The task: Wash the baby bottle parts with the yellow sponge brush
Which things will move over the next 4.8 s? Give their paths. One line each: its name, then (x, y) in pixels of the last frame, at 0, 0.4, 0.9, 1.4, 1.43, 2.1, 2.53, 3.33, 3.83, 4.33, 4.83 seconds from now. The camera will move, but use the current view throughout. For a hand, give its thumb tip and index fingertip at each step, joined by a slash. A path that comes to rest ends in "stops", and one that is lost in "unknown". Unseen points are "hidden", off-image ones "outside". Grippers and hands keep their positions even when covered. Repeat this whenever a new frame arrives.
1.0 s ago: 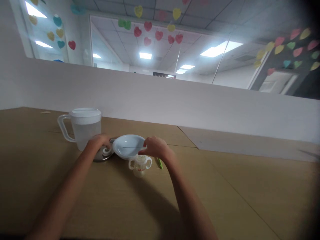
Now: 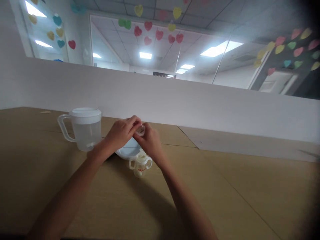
white bottle collar ring: (141, 131) (136, 134) (141, 136) (147, 136) (146, 136) (142, 157) stops
left hand: (141, 125)/(141, 126) (139, 121)/(138, 124) (140, 119)/(138, 121) (139, 159)/(137, 147) (139, 161)/(137, 147) (141, 165)/(139, 152) (142, 165)/(139, 154) (141, 165)/(136, 151) (140, 165)/(136, 148) (112, 143)/(115, 137) (111, 147)/(112, 142)
right hand: (133, 131)/(138, 129) (129, 132)/(136, 132) (132, 135)/(135, 129) (143, 140)/(143, 136) (143, 139)/(143, 136) (145, 154)/(140, 151) (139, 147)/(142, 147) (137, 158)/(137, 144) (133, 155)/(138, 146) (130, 149)/(139, 140) (135, 144)/(141, 139)

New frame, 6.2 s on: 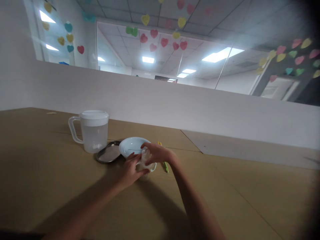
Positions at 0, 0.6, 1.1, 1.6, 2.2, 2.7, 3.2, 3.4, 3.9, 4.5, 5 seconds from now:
clear bottle cap: (146, 155) (146, 156) (146, 155) (146, 155) (146, 155) (145, 158) (146, 157) (149, 146) (138, 143) (147, 140) (151, 138)
left hand: (148, 169)/(146, 158) (147, 170)/(145, 157) (147, 171)/(145, 160) (146, 170)/(144, 158) (146, 170)/(144, 158) (145, 169)/(144, 157) (145, 169)/(144, 157) (145, 169)/(143, 154) (134, 155)/(136, 151) (130, 153)/(133, 152) (128, 153)/(134, 152)
right hand: (147, 165)/(141, 148) (147, 167)/(140, 151) (143, 161)/(143, 153) (145, 144)/(147, 137) (142, 143)/(143, 149) (143, 160)/(139, 156) (151, 152)/(143, 155) (155, 142)/(149, 142) (141, 140)/(139, 139) (151, 137)/(149, 135) (154, 136)/(153, 134)

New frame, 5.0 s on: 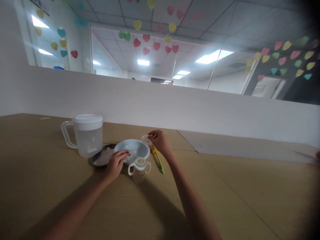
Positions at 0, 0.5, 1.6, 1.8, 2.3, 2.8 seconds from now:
clear silicone nipple: hidden (130, 152) (125, 154) (128, 153) (140, 152) hidden
left hand: (124, 156)/(130, 154) (132, 159)/(128, 147) (129, 159)/(126, 148) (130, 159)/(127, 148) (125, 156)/(123, 146) (126, 157)/(126, 156)
right hand: (149, 137)/(148, 135) (130, 154)/(129, 150) (127, 153)/(126, 152) (129, 153)/(126, 152) (142, 154)/(140, 151) (142, 152)/(142, 152)

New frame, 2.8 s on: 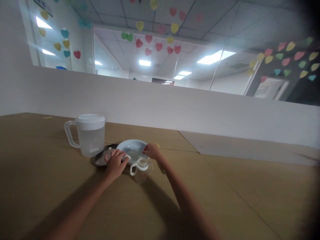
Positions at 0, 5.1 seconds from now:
left hand: (127, 157)/(128, 156) (69, 128)/(67, 130)

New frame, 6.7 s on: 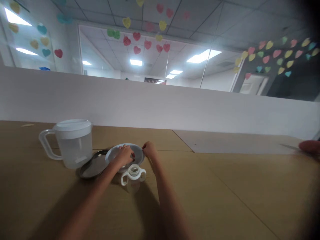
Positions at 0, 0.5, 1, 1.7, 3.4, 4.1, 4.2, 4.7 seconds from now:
yellow sponge brush with green handle: hidden hidden hidden (140, 134) (147, 139) (146, 139) (143, 141) (139, 136)
clear bottle cap: hidden hidden hidden hidden hidden (125, 145) (124, 135) (119, 127)
thin bottle straw with white tip: hidden hidden (123, 145) (124, 129) (98, 170) hidden hidden hidden
left hand: (133, 159)/(133, 158) (130, 157)/(131, 158) (122, 147)/(123, 148) (127, 130)/(126, 133) (103, 156)/(104, 155) (126, 146)/(128, 140) (123, 135)/(124, 131) (119, 121)/(119, 123)

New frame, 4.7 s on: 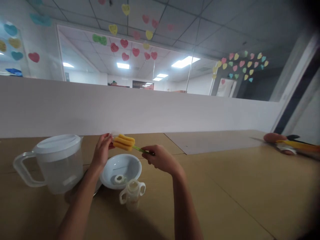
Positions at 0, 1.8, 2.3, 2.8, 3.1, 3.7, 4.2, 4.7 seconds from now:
yellow sponge brush with green handle: (135, 147) (136, 150) (139, 150) (138, 150) (138, 150) (138, 150) (132, 145) (126, 150)
clear bottle cap: (113, 140) hidden (97, 167) hidden hidden hidden hidden hidden
clear silicone nipple: hidden hidden hidden hidden (122, 174) (124, 174) (113, 142) (102, 147)
right hand: (145, 155)/(139, 154) (143, 156)/(139, 159) (145, 157)/(141, 159) (145, 157)/(141, 159) (144, 156)/(140, 159) (144, 157)/(141, 161) (140, 152)/(135, 156) (136, 155)/(130, 159)

